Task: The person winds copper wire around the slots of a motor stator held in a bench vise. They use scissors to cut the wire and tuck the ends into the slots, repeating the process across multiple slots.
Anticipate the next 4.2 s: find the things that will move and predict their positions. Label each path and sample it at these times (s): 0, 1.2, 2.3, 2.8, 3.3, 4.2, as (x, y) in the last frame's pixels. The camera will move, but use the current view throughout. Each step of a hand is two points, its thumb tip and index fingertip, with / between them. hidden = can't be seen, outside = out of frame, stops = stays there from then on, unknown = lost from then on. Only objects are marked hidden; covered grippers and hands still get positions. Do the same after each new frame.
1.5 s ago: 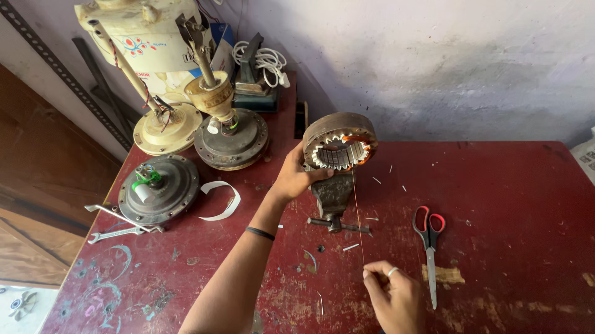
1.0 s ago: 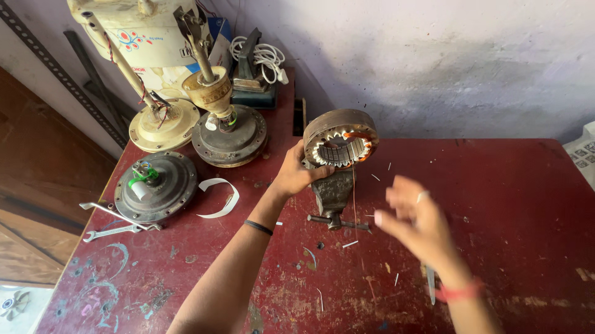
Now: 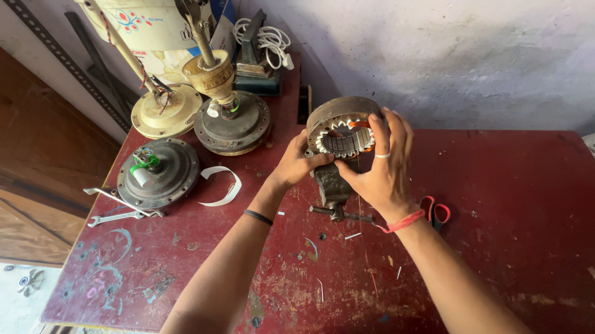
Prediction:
thin copper wire strand: (362, 232) (362, 232) (362, 232) (362, 232) (362, 232) (363, 204)
right hand: (341, 161)/(375, 116) (335, 170)/(341, 158) (336, 163)/(340, 160) (355, 160)/(375, 115) (354, 158)/(361, 121) (369, 220)/(365, 220)

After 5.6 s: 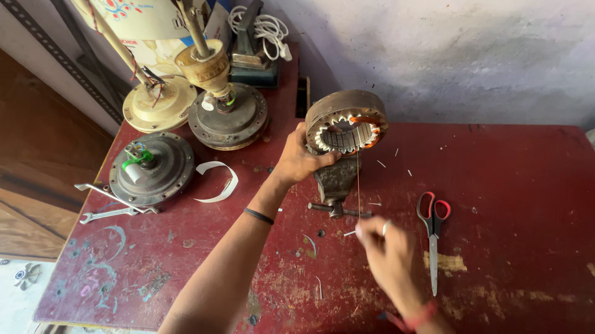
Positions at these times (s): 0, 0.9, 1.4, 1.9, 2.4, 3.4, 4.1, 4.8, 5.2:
thin copper wire strand: (359, 209) (352, 247) (367, 240) (383, 246) (373, 233) (389, 152) (357, 155) (348, 156) (333, 161)
left hand: (339, 158)/(335, 132) (342, 206)/(355, 187) (340, 192)/(342, 182) (337, 177)/(324, 172) (332, 163)/(296, 137) (335, 158)/(332, 121) (329, 161)/(336, 117) (290, 72)/(340, 115) (292, 74)/(339, 114)
right hand: (361, 230)/(359, 230) (357, 319)/(361, 319) (385, 277)/(381, 277) (384, 169)/(387, 171) (374, 155)/(377, 169) (388, 160)/(386, 177) (357, 157)/(358, 169) (349, 157)/(353, 159) (336, 167)/(339, 160)

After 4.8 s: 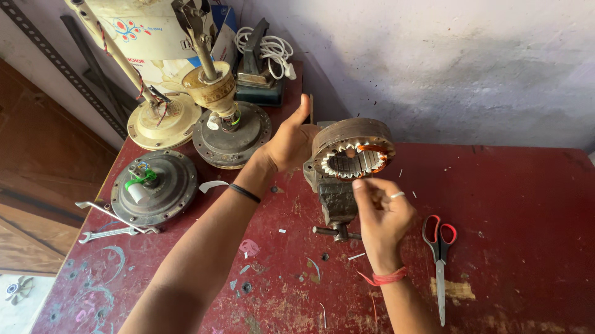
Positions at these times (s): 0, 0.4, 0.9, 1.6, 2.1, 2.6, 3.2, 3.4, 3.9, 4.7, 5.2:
thin copper wire strand: (359, 180) (342, 185) (342, 184) (362, 194) (367, 163) (361, 164) (364, 173) (364, 175) (363, 174) (370, 189) (368, 201)
left hand: (301, 96)/(349, 137) (303, 98)/(348, 136) (305, 158)/(335, 149) (346, 186)/(342, 151) (345, 180)/(338, 140) (342, 183)/(338, 146) (346, 185)/(339, 136) (344, 185)/(338, 135) (345, 184)/(341, 136) (348, 188)/(343, 133) (346, 184)/(347, 135)
right hand: (359, 182)/(363, 184) (346, 191)/(349, 184) (343, 191)/(345, 181) (360, 204)/(358, 199) (366, 168)/(368, 172) (362, 169)/(364, 177) (366, 178)/(366, 192) (367, 179)/(367, 195) (362, 177)/(365, 196) (369, 197)/(366, 208) (368, 214)/(366, 223)

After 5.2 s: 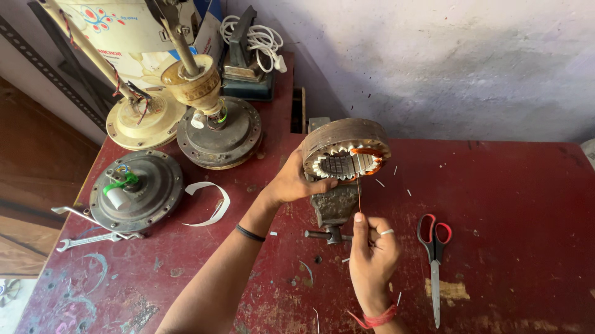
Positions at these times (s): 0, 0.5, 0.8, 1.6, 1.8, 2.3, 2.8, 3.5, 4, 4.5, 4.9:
scissors with red and black handles: (434, 263) (434, 263) (434, 263) (434, 263) (434, 263) (434, 263) (434, 263) (429, 257) (465, 262) (382, 240) (380, 237)
thin copper wire strand: (359, 202) (359, 213) (354, 236) (345, 262) stops
left hand: (335, 186)/(335, 134) (331, 182)/(332, 146) (330, 182)/(331, 152) (327, 178)/(324, 135) (328, 179)/(322, 139) (323, 179)/(318, 149) (332, 182)/(326, 139) (340, 183)/(333, 136) (342, 181)/(342, 148) (342, 181)/(340, 146) (342, 180)/(338, 145)
right hand: (358, 217)/(356, 227) (360, 236)/(359, 247) (355, 276)/(353, 291) (386, 308)/(400, 272) (373, 217)/(413, 158) (345, 181)/(346, 142) (349, 179)/(353, 144) (419, 276)/(437, 267) (418, 242)/(417, 238) (367, 210)/(369, 210) (366, 217)/(368, 210)

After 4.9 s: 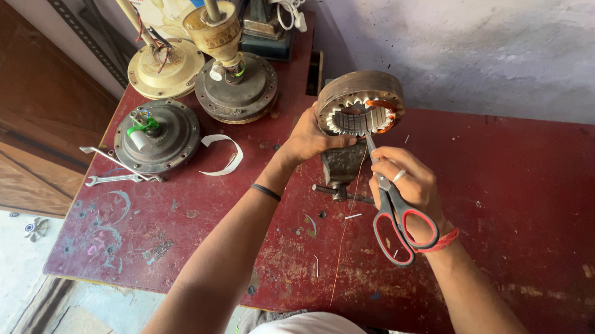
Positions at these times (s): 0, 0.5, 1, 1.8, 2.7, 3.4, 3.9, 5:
scissors with red and black handles: (384, 184) (384, 184) (377, 176) (373, 171) (373, 183) (372, 173) (377, 196) (391, 186)
right hand: (372, 175)/(375, 167) (375, 176)/(378, 168) (366, 174)/(368, 164) (366, 173)/(369, 166) (365, 170)/(367, 162) (361, 164)/(365, 159) (365, 184)/(367, 177) (373, 176)/(375, 174)

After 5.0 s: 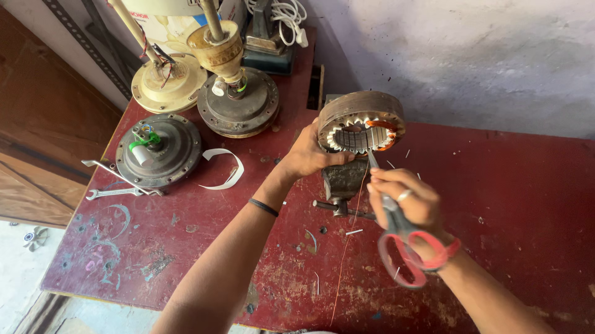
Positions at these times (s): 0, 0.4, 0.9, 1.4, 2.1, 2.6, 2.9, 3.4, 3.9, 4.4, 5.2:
scissors with red and black handles: (390, 203) (535, 107) (391, 89) (385, 90) (363, 80) (362, 89) (362, 92) (357, 88) (529, 159) (378, 208) (380, 204)
right hand: (373, 190)/(375, 188) (504, 111)/(502, 113) (387, 100)/(382, 105) (386, 99)/(376, 104) (357, 98)/(358, 103) (367, 112)/(363, 111) (365, 109)/(366, 116) (361, 103)/(361, 112) (477, 140)/(492, 140) (365, 184)/(371, 183) (364, 178)/(371, 177)

